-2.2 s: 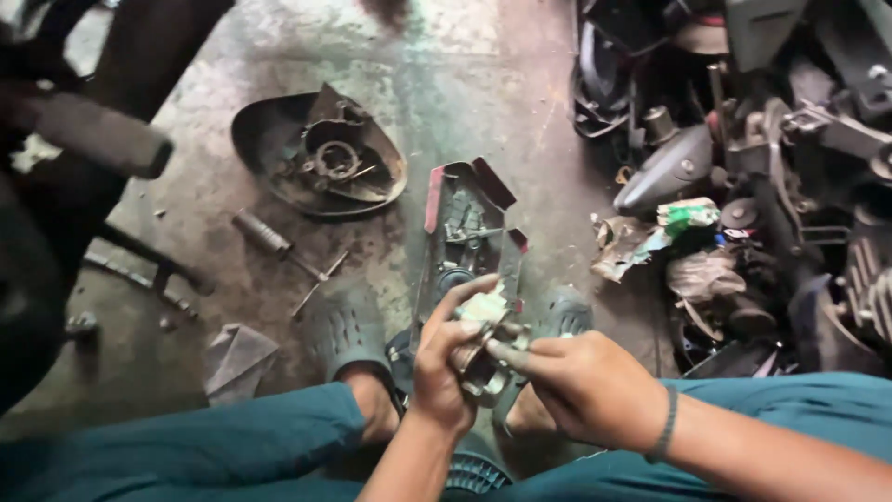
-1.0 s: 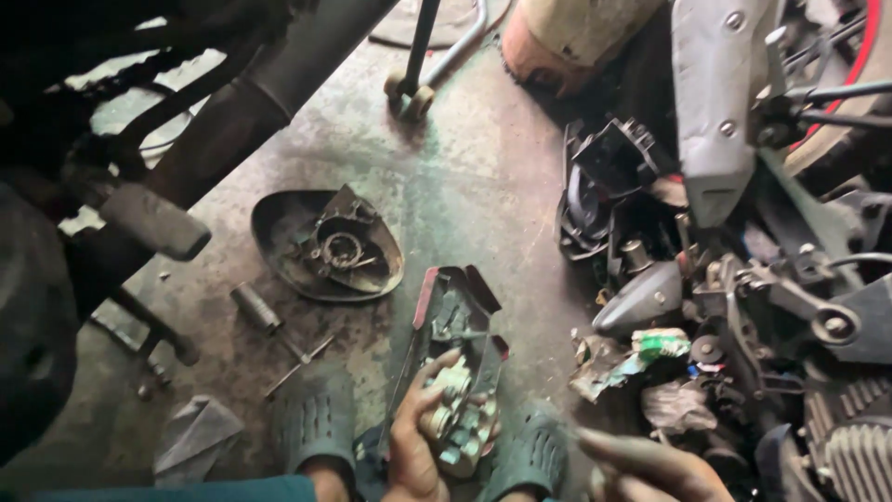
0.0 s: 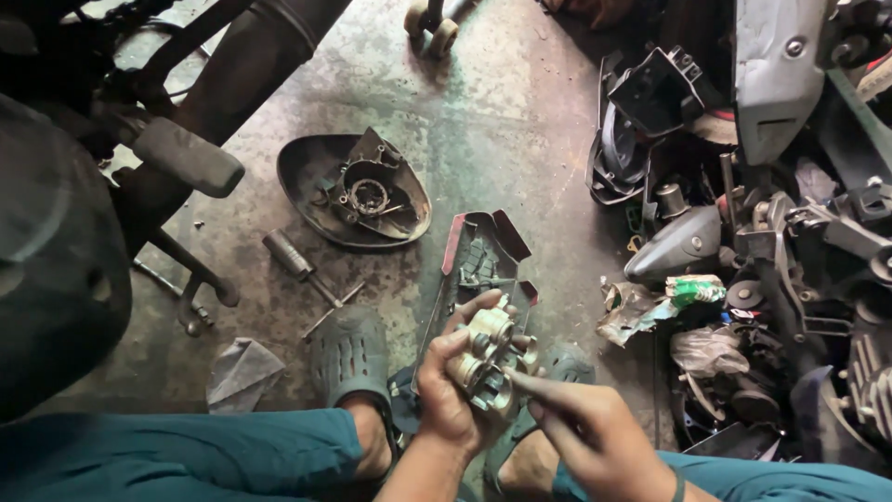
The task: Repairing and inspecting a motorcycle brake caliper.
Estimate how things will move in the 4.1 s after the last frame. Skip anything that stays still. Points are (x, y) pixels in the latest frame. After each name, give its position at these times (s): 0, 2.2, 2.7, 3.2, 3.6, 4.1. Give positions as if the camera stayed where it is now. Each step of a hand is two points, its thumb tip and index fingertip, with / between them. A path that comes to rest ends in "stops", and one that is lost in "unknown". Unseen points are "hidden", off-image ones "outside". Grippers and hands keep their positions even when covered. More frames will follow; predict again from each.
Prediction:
silver brake caliper: (491, 357) hidden (505, 330) (510, 317) (513, 319) (503, 313)
small thin screwdriver with pale handle: hidden hidden hidden (534, 323) (535, 351) (566, 331)

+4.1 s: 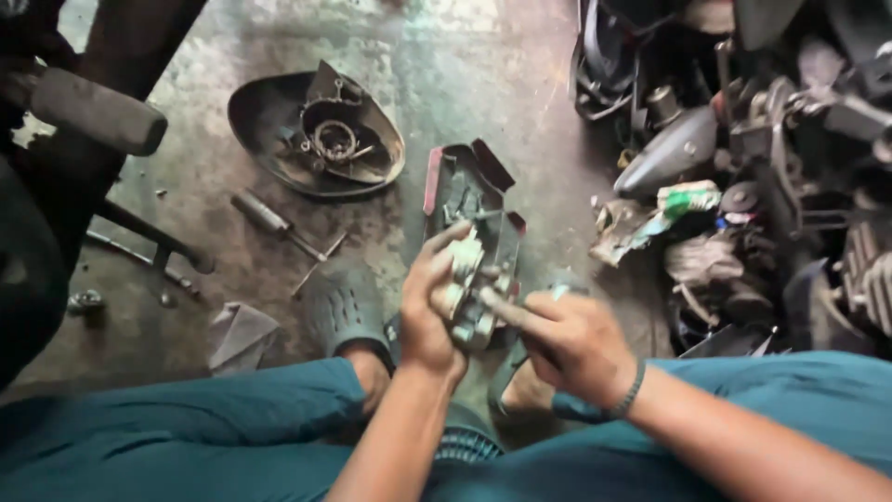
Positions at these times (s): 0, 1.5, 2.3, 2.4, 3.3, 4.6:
silver brake caliper: (471, 289) (482, 306) (485, 278) (488, 284) (476, 330) (481, 356)
small thin screwdriver with pale handle: (535, 297) (514, 323) (557, 305) (542, 317) (523, 346) (551, 321)
left hand: (444, 260)/(469, 230) (461, 288)/(487, 247) (450, 269)/(463, 247) (454, 271)/(461, 249) (451, 295)/(490, 299) (487, 330)/(484, 308)
right hand: (532, 338)/(490, 299) (538, 332)/(500, 317) (528, 350)/(504, 330) (522, 349)/(494, 325) (541, 360)/(515, 338) (537, 372)/(505, 347)

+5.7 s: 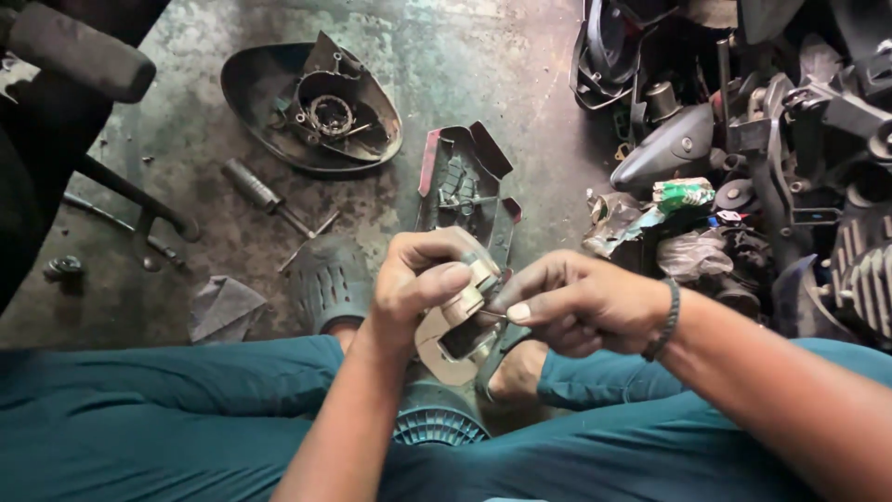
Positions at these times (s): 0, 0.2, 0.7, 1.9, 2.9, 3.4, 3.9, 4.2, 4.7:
silver brake caliper: (461, 321) (459, 328) (479, 303) (479, 295) hidden hidden (477, 229) (469, 235) (472, 235)
small thin screwdriver with pale handle: (499, 315) (496, 327) (558, 284) (559, 277) hidden hidden hidden (492, 255) (492, 257)
left hand: (466, 274)/(484, 278) (449, 291)/(478, 283) (479, 258)/(482, 266) (467, 244)/(482, 256) outside (464, 7)/(549, 19) (426, 191)/(479, 188) (422, 197)/(467, 193) (422, 205)/(466, 199)
right hand: (521, 311)/(494, 322) (521, 321)/(492, 327) (521, 374)/(501, 297) (539, 321)/(496, 286) (519, 248)/(506, 233) (516, 250)/(507, 241) (513, 284)/(489, 247) (507, 272)/(490, 243) (510, 277)/(482, 243)

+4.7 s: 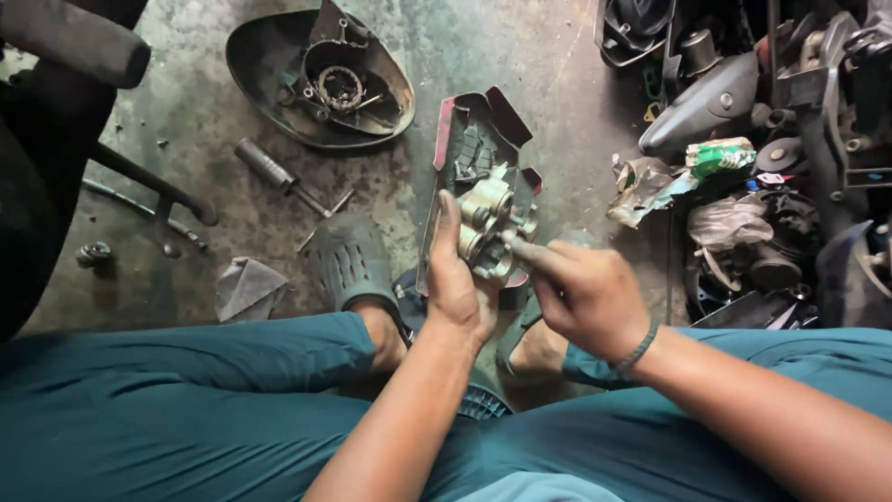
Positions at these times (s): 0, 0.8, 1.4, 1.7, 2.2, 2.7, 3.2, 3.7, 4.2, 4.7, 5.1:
silver brake caliper: (493, 227) (491, 235) (494, 227) (506, 214) (508, 219) (513, 227) (514, 216) (520, 204) (498, 243) (508, 275) (492, 261)
small thin screwdriver with pale handle: (515, 250) (514, 253) (523, 247) (534, 245) (530, 242) (532, 261) (532, 259) (559, 228) (537, 266) (544, 298) (564, 268)
left hand: (439, 197)/(485, 188) (443, 202)/(481, 196) (430, 203)/(481, 177) (455, 192)/(507, 174) (476, 182)/(504, 177) (490, 206)/(505, 180) (497, 206)/(507, 167) (470, 204)/(500, 142) (475, 197)/(502, 212) (513, 247)/(508, 226) (481, 216)/(498, 213)
right hand: (536, 271)/(505, 237) (529, 267)/(502, 244) (545, 256)/(510, 237) (551, 258)/(525, 229) (537, 264)/(520, 233) (550, 270)/(526, 232) (541, 273)/(522, 244) (567, 243)/(549, 206) (555, 278)/(538, 258) (559, 318)/(548, 295) (558, 319)/(540, 292)

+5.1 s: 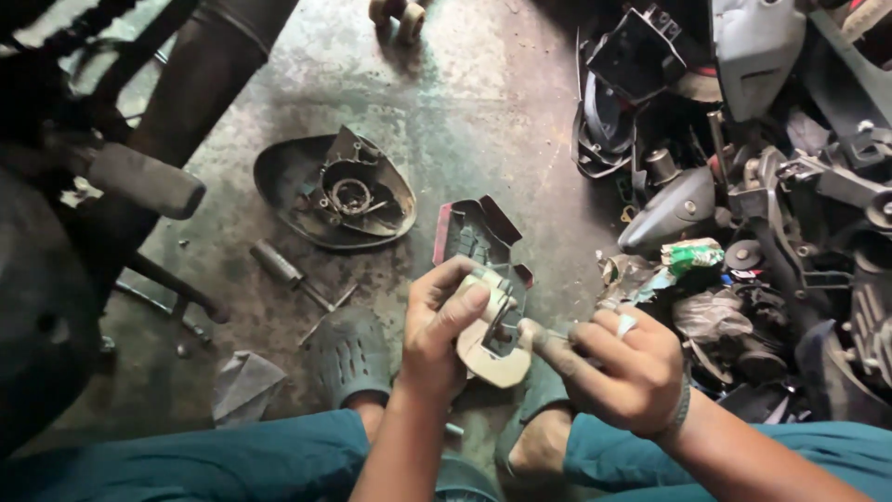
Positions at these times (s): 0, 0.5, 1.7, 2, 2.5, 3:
silver brake caliper: (491, 330) (514, 326) (485, 305) (484, 308) (478, 303) (482, 297)
small thin screwdriver with pale handle: (555, 335) (546, 341) (543, 317) (507, 331) (510, 334) (514, 337)
left hand: (478, 292)/(494, 287) (482, 292)/(495, 296) (452, 265)/(486, 270) (449, 271)/(482, 270) (448, 286)/(464, 261) (419, 274)/(490, 261)
right hand: (554, 382)/(535, 357) (569, 348)/(536, 333) (527, 350)/(496, 317) (509, 348)/(484, 324) (522, 342)/(497, 311) (524, 352)/(493, 323)

